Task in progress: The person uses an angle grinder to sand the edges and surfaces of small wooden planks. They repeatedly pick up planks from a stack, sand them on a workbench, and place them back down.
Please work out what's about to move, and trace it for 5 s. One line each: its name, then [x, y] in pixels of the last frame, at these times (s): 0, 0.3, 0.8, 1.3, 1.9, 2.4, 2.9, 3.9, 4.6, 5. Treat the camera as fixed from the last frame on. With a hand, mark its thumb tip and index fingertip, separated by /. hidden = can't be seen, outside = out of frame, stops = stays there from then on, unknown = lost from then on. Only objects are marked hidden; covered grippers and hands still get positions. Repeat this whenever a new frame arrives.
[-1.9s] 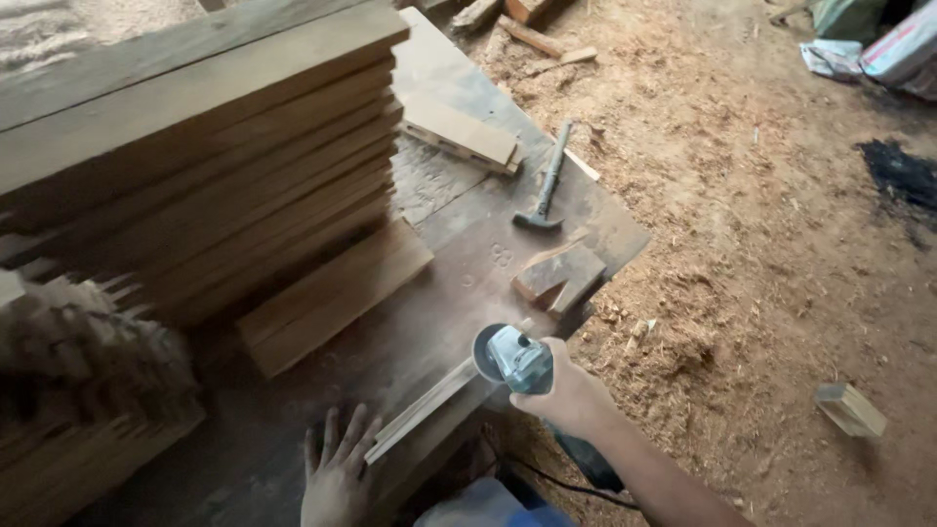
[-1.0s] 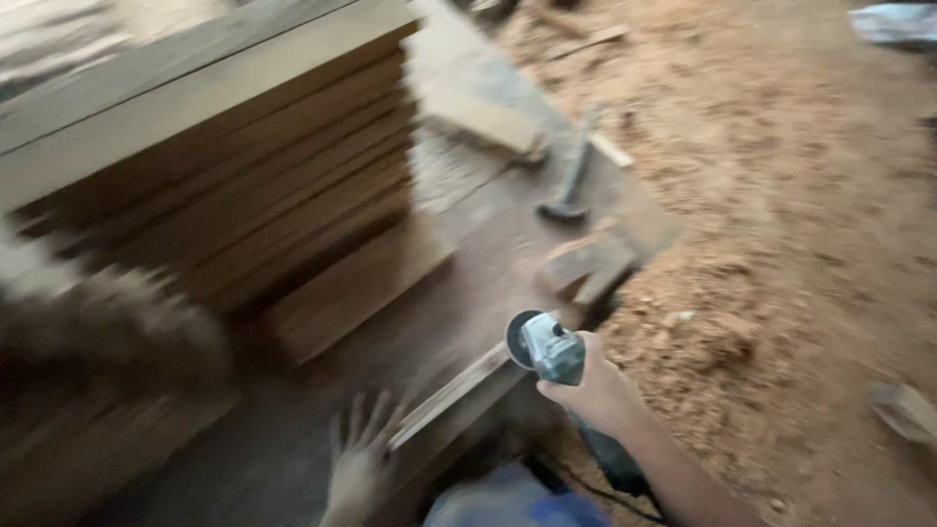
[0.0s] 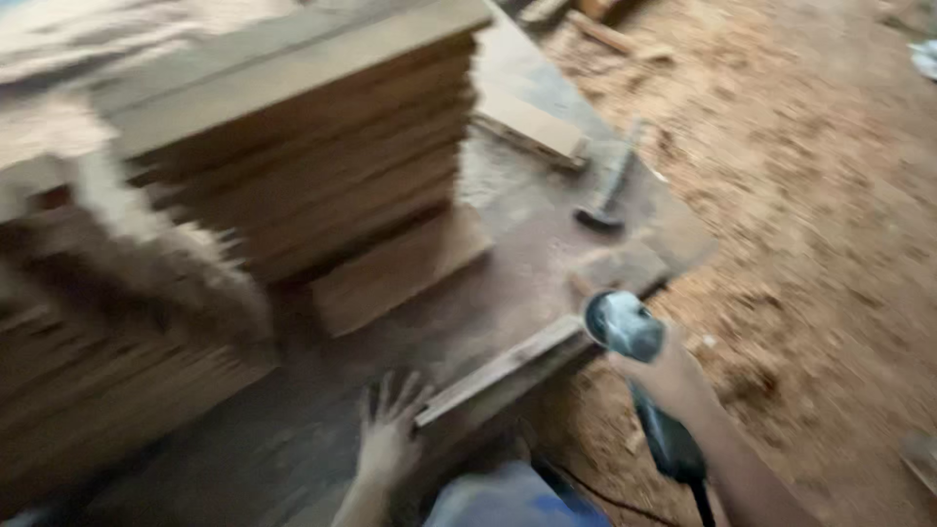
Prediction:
teal angle grinder: [644, 366] [542, 409] [519, 423] [674, 355] [511, 423] [638, 323] [665, 341] [633, 357] [597, 345] [591, 344]
small wooden plank with a knot: [501, 369] [501, 363] [509, 362] [499, 364] [497, 351] [481, 371] [463, 362] [437, 400] [450, 410] [448, 411]
left hand: [421, 427]/[429, 382] [416, 425]/[425, 381] [423, 425]/[431, 381] [412, 423]/[425, 386] [451, 424]/[437, 405] [432, 411]/[414, 395] [433, 394]/[400, 358] [492, 380]/[474, 331] stops
right hand: [609, 362]/[654, 329] [526, 438]/[543, 360] [506, 448]/[516, 371] [638, 348]/[667, 305] [506, 457]/[495, 367] [612, 328]/[629, 275] [649, 332]/[670, 292] [620, 369]/[627, 317] [578, 362]/[584, 295] [574, 362]/[571, 296]

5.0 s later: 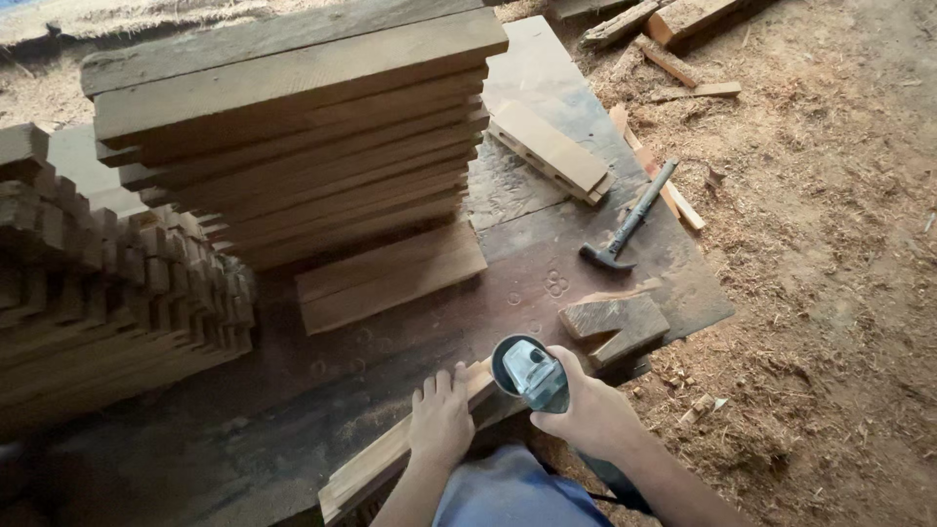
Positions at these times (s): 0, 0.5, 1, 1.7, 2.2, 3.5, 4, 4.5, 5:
teal angle grinder: [559, 404] [555, 401] [562, 400] [593, 400] [549, 399] [549, 399] [558, 398] [550, 398] [559, 400]
left hand: [460, 411]/[458, 364] [459, 411]/[458, 365] [459, 409]/[459, 364] [454, 411]/[460, 371] [466, 410]/[448, 382] [468, 411]/[451, 385] stops
right hand: [535, 420]/[550, 347] [535, 418]/[547, 348] [546, 414]/[557, 345] [565, 400]/[592, 335] [523, 411]/[547, 340] [526, 413]/[542, 342] [533, 411]/[554, 343] [525, 412]/[546, 340] [533, 411]/[555, 339]

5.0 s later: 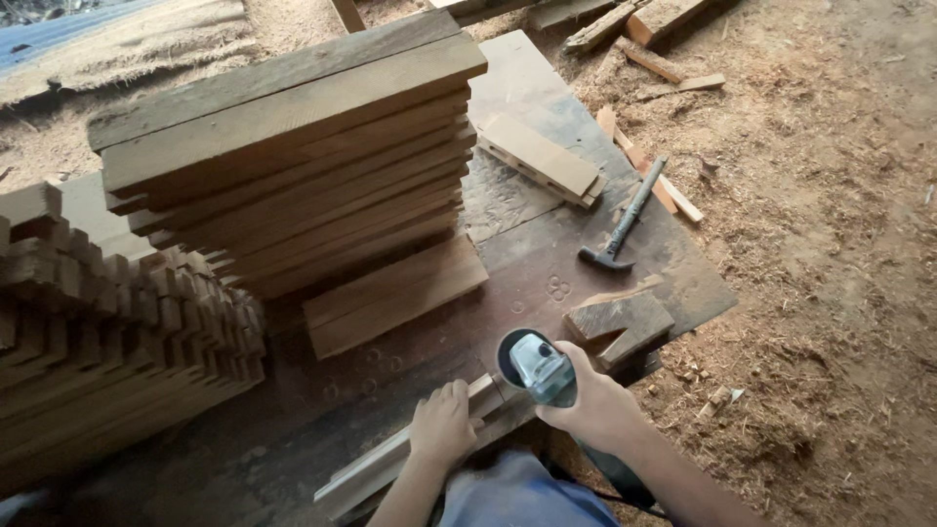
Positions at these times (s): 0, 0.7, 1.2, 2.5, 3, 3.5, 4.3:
teal angle grinder: [565, 400] [629, 410] [660, 424] [588, 423] [541, 412] [533, 401] [604, 442]
small wooden plank with a knot: [414, 444] [423, 454] [379, 408] [397, 422] [387, 425] [391, 428] [364, 424]
left hand: [480, 421]/[462, 396] [460, 437]/[459, 401] [372, 406]/[356, 403] [446, 418]/[426, 374] [436, 417]/[420, 379] [437, 419]/[420, 385] [326, 419]/[342, 444]
right hand: [540, 412]/[556, 340] [597, 409]/[635, 351] [632, 425]/[676, 374] [586, 419]/[564, 406] [536, 378]/[515, 394] [527, 371]/[506, 389] [627, 453]/[599, 434]

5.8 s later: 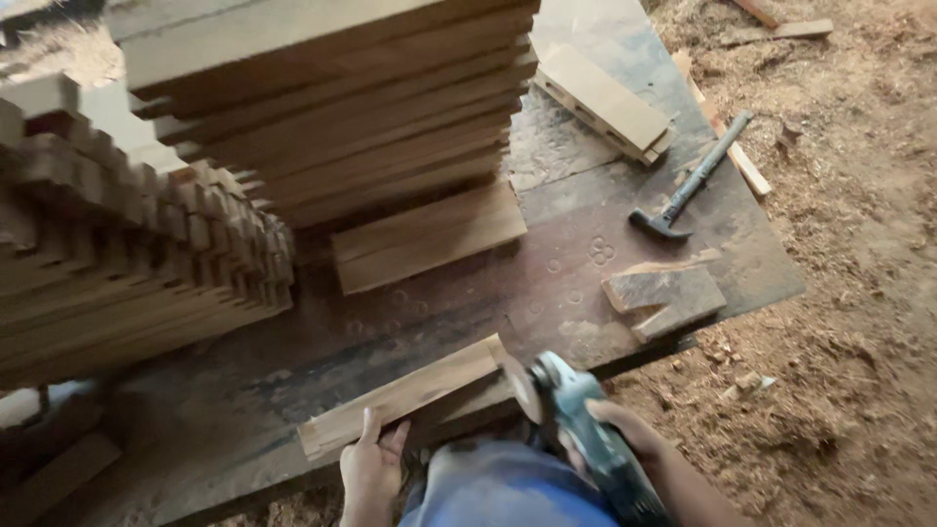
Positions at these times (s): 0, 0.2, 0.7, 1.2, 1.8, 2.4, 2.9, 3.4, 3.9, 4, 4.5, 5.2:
teal angle grinder: [589, 427] [630, 429] [609, 426] [546, 404] [538, 408] [552, 410] [538, 400] [576, 414] [546, 420] [547, 420] [547, 420] [556, 418]
small wooden plank with a knot: [403, 397] [333, 379] [398, 443] [360, 438] [345, 431] [346, 426] [351, 425] [348, 436] [343, 443] [344, 441] [344, 438] [374, 438]
left hand: [364, 409]/[380, 426] [310, 385]/[299, 367] [466, 396]/[458, 365] [449, 390]/[448, 371] [448, 391]/[450, 370] [447, 392]/[450, 371] [448, 393]/[449, 369] [445, 398]/[455, 366] [453, 399]/[457, 359] stops
right hand: [593, 405]/[562, 424] [643, 407]/[603, 409] [584, 429]/[618, 367] [518, 419]/[559, 345] [511, 421]/[552, 350] [523, 420]/[563, 349] [513, 414]/[550, 346] [544, 430]/[588, 359] [519, 436]/[548, 355] [517, 436]/[547, 355] [521, 439]/[549, 357] [538, 433]/[559, 356]

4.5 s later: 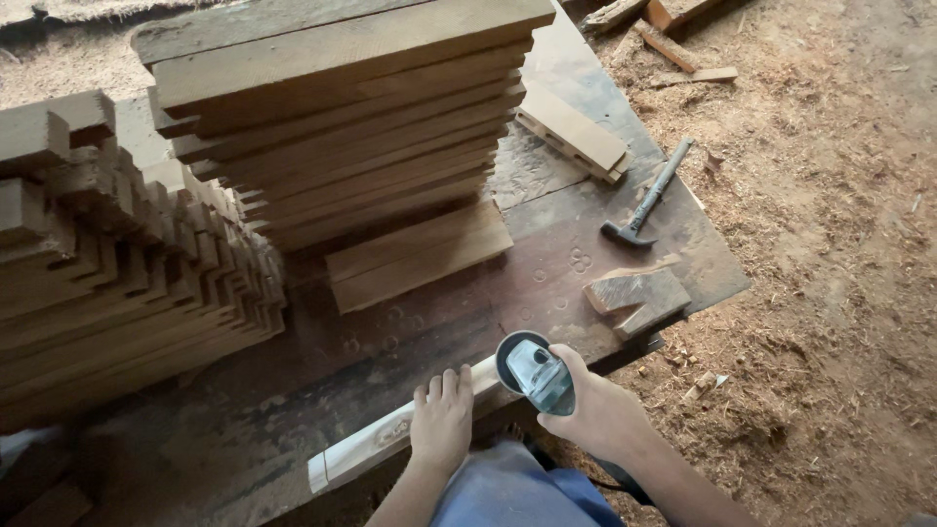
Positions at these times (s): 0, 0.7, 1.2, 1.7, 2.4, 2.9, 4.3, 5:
teal angle grinder: [564, 401] [570, 399] [584, 397] [590, 383] [598, 366] [686, 412] [449, 410] [565, 379]
small wooden plank with a knot: [410, 423] [443, 416] [485, 399] [381, 455] outside stops
small plain wooden plank: [423, 271] [423, 271] [423, 271] [423, 271] [423, 271] [460, 299] [464, 360] [455, 370]
left hand: [461, 404]/[462, 366] [463, 404]/[466, 365] [472, 398]/[478, 360] [436, 408]/[433, 370] [311, 390]/[286, 353] [394, 344]/[389, 330] [347, 381]/[412, 375] [348, 389]/[408, 382]
right hand: [543, 421]/[556, 345] [556, 415]/[564, 344] [569, 409]/[584, 343] [457, 339]/[482, 277] [580, 379]/[619, 335] [666, 424]/[702, 386] [430, 432]/[446, 355] [533, 380]/[576, 339]

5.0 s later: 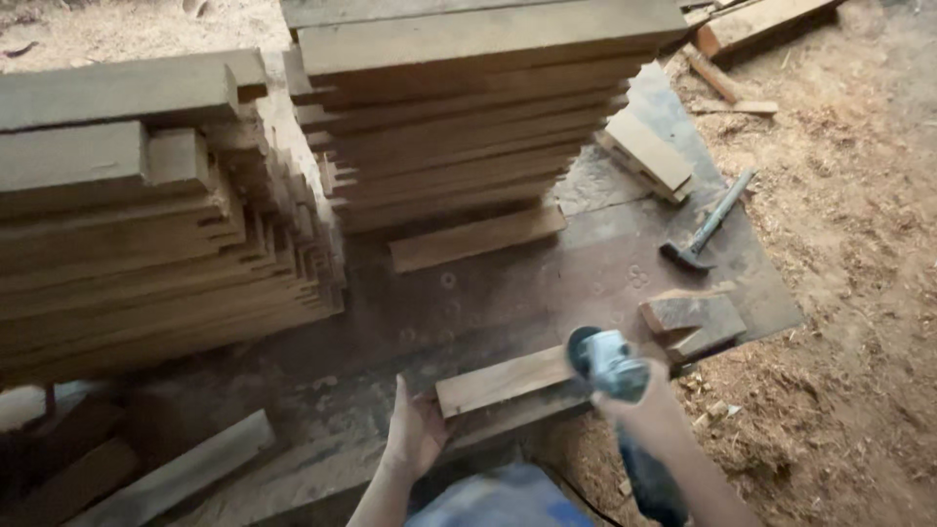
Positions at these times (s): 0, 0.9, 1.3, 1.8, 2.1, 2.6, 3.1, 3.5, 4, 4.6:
teal angle grinder: [627, 398] [512, 424] [516, 425] [593, 411] [652, 409] [557, 411] [634, 395] [649, 391] [627, 400] [644, 396]
small plain wooden plank: [527, 373] [548, 368] [549, 372] [546, 371] [543, 369] [543, 369] [525, 373] [531, 367] [531, 371] [513, 382]
left hand: [399, 373]/[455, 376] [407, 367]/[469, 369] [407, 366]/[464, 364] [411, 368]/[467, 370] [406, 369]/[464, 371] [415, 370]/[455, 368] [449, 393]/[451, 372] [452, 388]/[454, 370] [441, 380]/[439, 378] [428, 385]/[423, 382]
right hand: [596, 394]/[639, 360] [493, 449]/[522, 381] [500, 444]/[527, 375] [571, 428]/[607, 375] [616, 401]/[663, 373] [535, 423]/[571, 383] [610, 397]/[649, 365] [624, 393]/[665, 362] [607, 406]/[643, 375] [622, 397]/[657, 372]

